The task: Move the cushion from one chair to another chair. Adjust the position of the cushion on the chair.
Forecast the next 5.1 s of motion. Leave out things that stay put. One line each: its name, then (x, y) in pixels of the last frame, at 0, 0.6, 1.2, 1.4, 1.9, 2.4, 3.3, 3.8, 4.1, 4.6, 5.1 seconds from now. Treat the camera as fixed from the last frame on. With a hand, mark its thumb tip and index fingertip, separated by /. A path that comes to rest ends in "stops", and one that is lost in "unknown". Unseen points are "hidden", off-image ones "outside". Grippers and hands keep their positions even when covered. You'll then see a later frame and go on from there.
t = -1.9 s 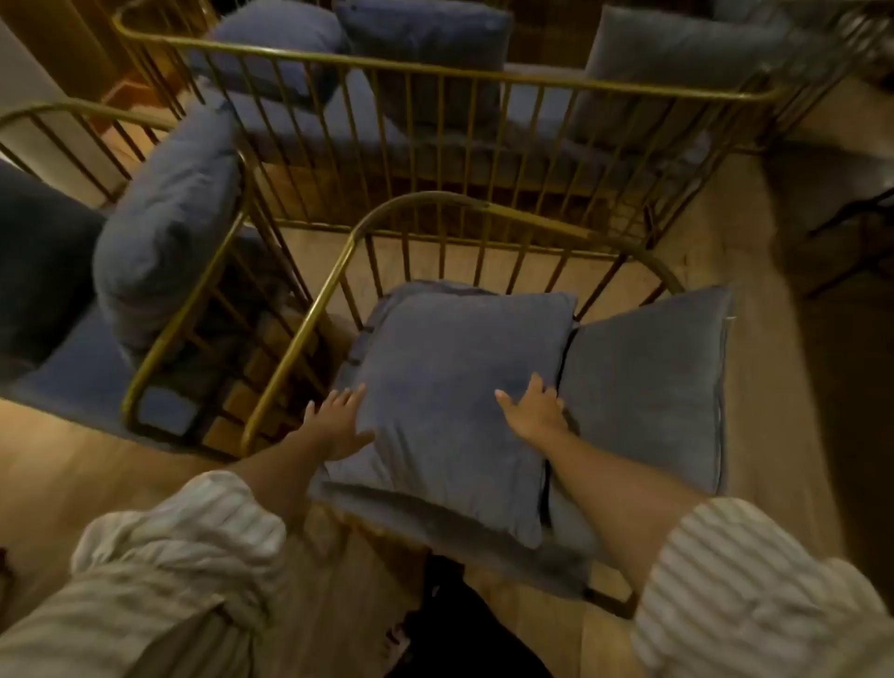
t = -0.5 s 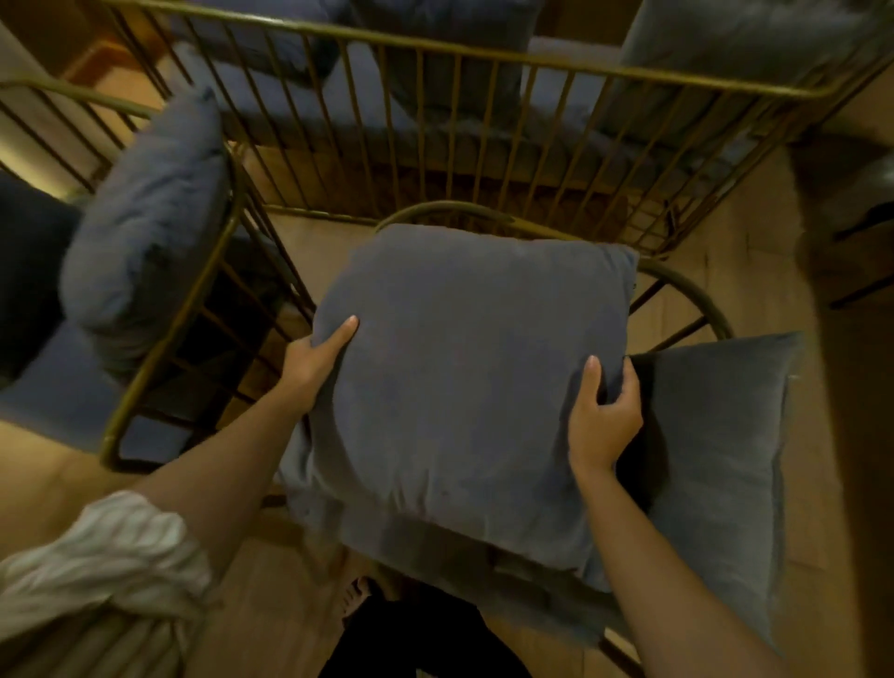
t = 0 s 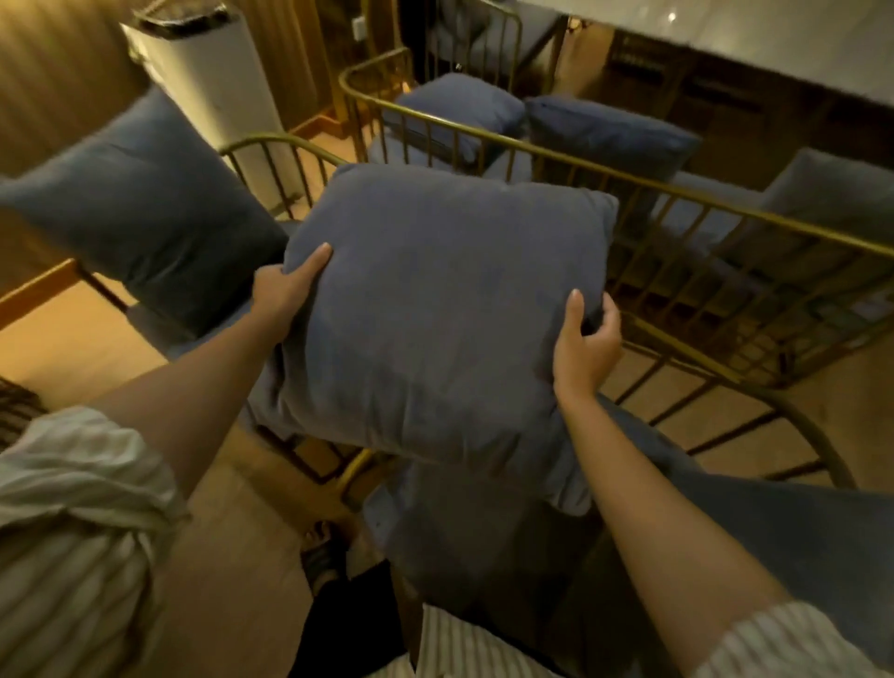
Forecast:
dark blue cushion: (440, 322) (175, 238) (214, 218) (214, 218) (203, 225) stops
gray cushion: (796, 545) (796, 545) (796, 545) (796, 545) (796, 545) (796, 545) (796, 545) (769, 624) (772, 620) (641, 566) (559, 521)
left hand: (333, 243)/(323, 278) (72, 183)/(77, 210) (131, 181)/(139, 211) (133, 190)/(120, 205) (157, 194)/(157, 192) (355, 306)/(358, 297) (584, 504)/(575, 486) (646, 510)/(619, 522) (634, 515)/(632, 548) (539, 460)/(507, 478) (490, 453)/(468, 472)
right hand: (579, 293)/(602, 293) (264, 175)/(306, 176) (279, 188)/(316, 192) (283, 192)/(319, 197) (290, 197)/(319, 201) (504, 356)/(530, 342) (812, 664)/outside outside outside (709, 636)/(723, 670) (616, 603)/(616, 628)

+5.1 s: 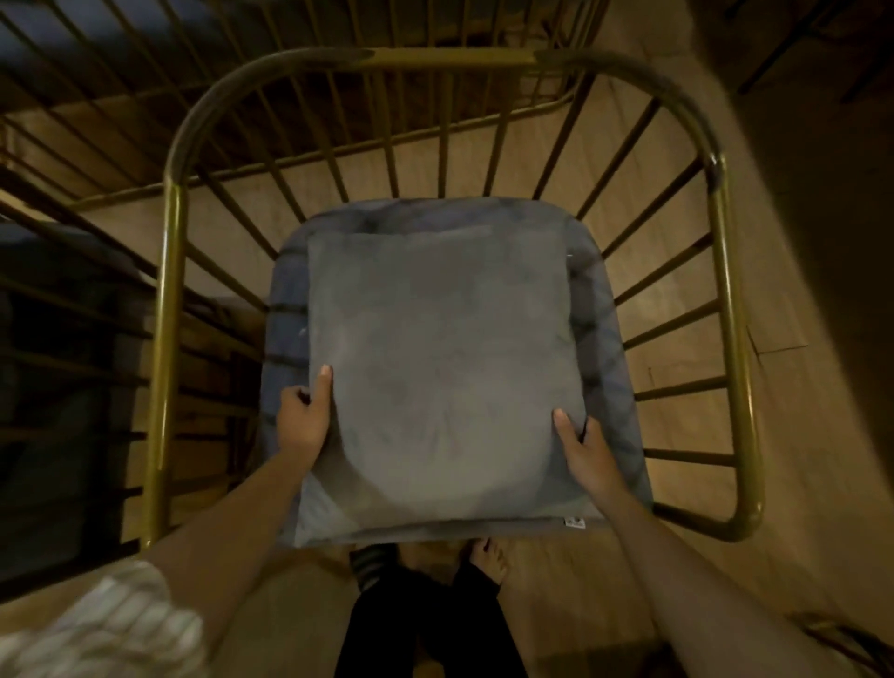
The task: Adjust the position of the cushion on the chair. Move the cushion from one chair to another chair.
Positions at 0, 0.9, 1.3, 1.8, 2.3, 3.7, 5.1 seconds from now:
gray cushion: (444, 380) (423, 371) (429, 346) (437, 402) (439, 405) (449, 433) (449, 433)
left hand: (325, 364)/(320, 403) (318, 404)/(338, 430) (293, 289)/(254, 328) (314, 376)/(298, 374) (317, 404)/(311, 410) outside outside
right hand: (554, 401)/(566, 413) (453, 250)/(475, 264) (547, 269)/(566, 297) (533, 361)/(556, 392) (532, 386)/(573, 385) outside outside

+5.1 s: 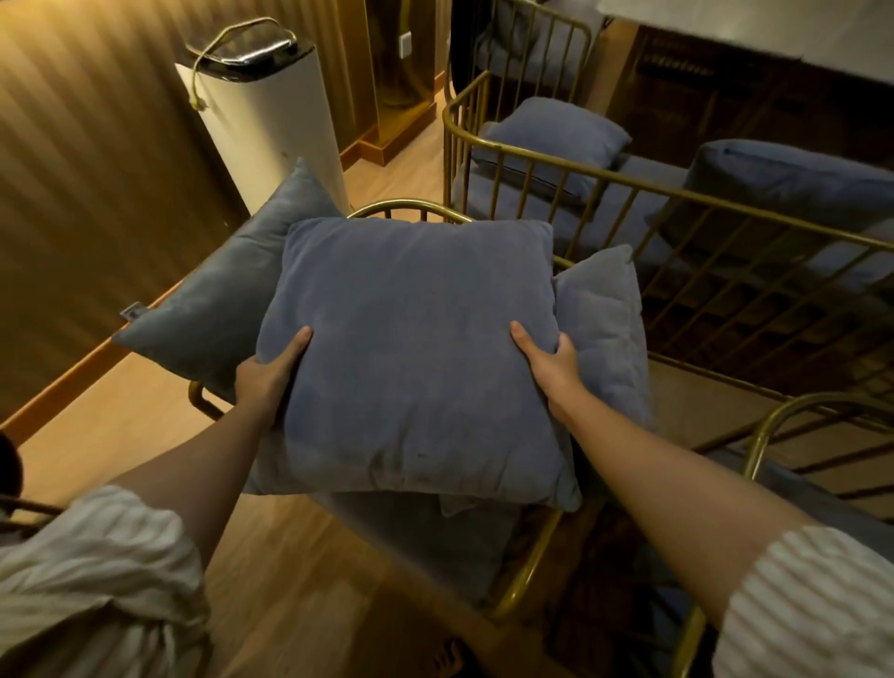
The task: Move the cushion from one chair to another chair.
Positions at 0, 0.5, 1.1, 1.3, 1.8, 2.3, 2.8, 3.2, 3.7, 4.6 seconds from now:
dark blue cushion: (415, 356) (570, 399) outside outside outside outside outside outside outside outside
left hand: (309, 327)/(291, 348) (395, 296)/(388, 342) outside outside outside outside outside outside outside outside
right hand: (512, 319)/(540, 329) (715, 374)/(709, 377) outside outside outside outside outside outside outside outside

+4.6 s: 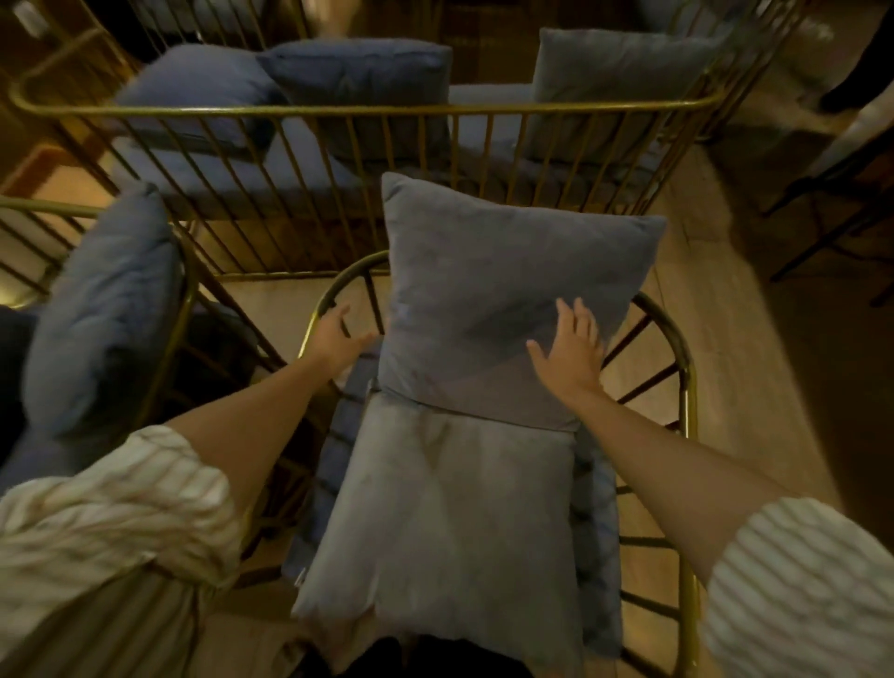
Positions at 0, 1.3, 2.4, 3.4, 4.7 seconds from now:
light blue cushion: (105, 315) (105, 315) (141, 338) (100, 315) (423, 486)
left hand: (377, 329)/(342, 303) outside (47, 366)/(72, 398) outside (282, 404)/(289, 431)
right hand: (531, 342)/(563, 302) outside/(11, 365) (61, 313)/(143, 287) (77, 295)/(88, 305) (511, 548)/(561, 567)

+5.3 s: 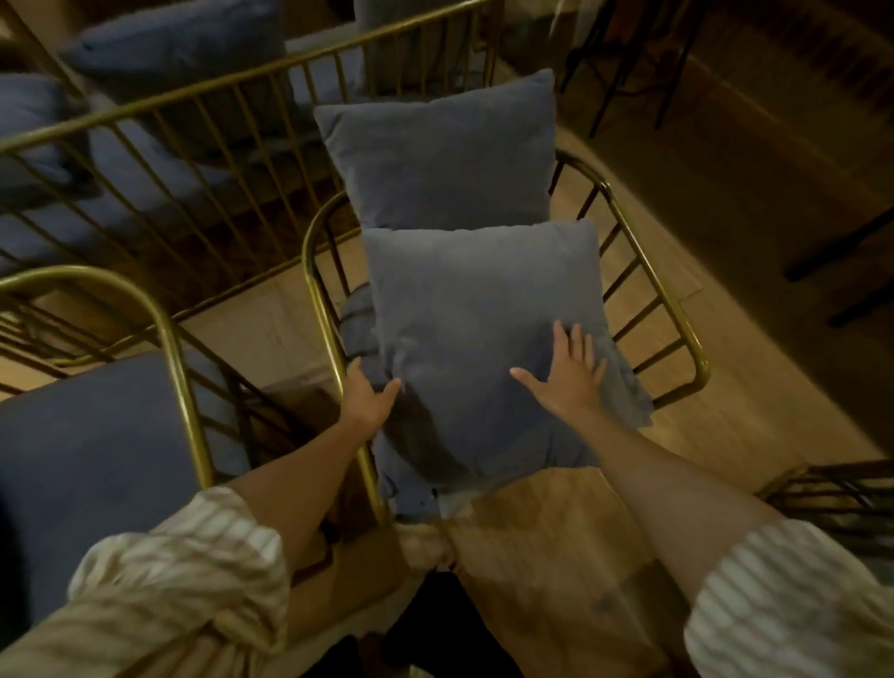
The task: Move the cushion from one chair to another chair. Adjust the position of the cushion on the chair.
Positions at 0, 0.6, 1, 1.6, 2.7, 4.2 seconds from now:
left hand: (398, 381)/(362, 364) outside outside outside outside outside
right hand: (510, 366)/(560, 320) (146, 504)/(166, 419) outside outside outside (65, 547)/(137, 514)

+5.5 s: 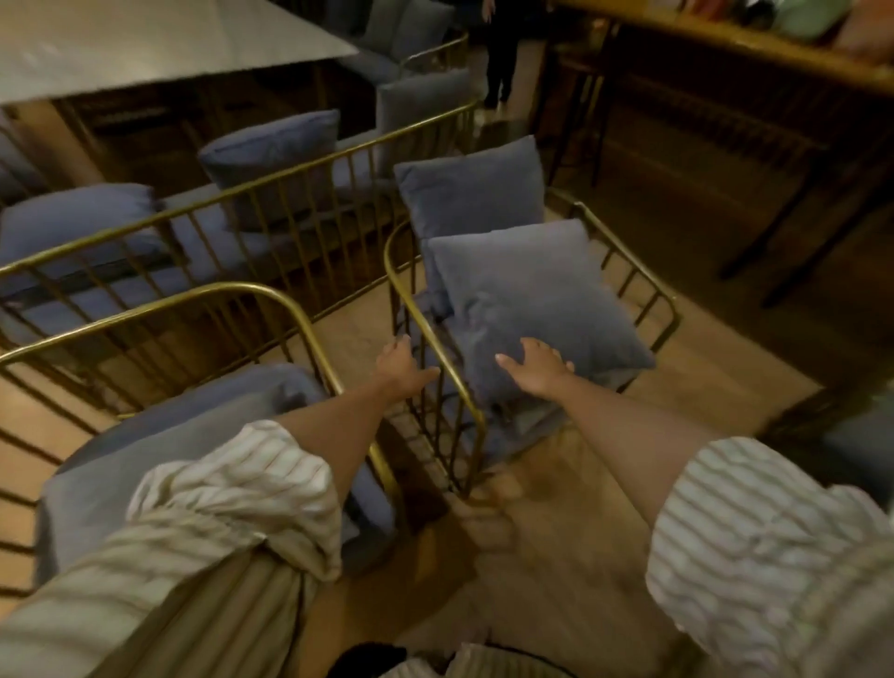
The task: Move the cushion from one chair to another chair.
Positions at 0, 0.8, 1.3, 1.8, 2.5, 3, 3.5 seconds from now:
light blue cushion: (531, 308) (531, 308) (536, 302) (542, 300) (487, 306) (236, 381) (64, 355)
left hand: (438, 369)/(410, 343) (497, 300)/(478, 279) (526, 239)/(492, 229) (533, 225)/(501, 235) (402, 249)/(359, 291) (25, 373)/(41, 406) outside
right hand: (497, 353)/(524, 338) (593, 342)/(605, 356) unknown

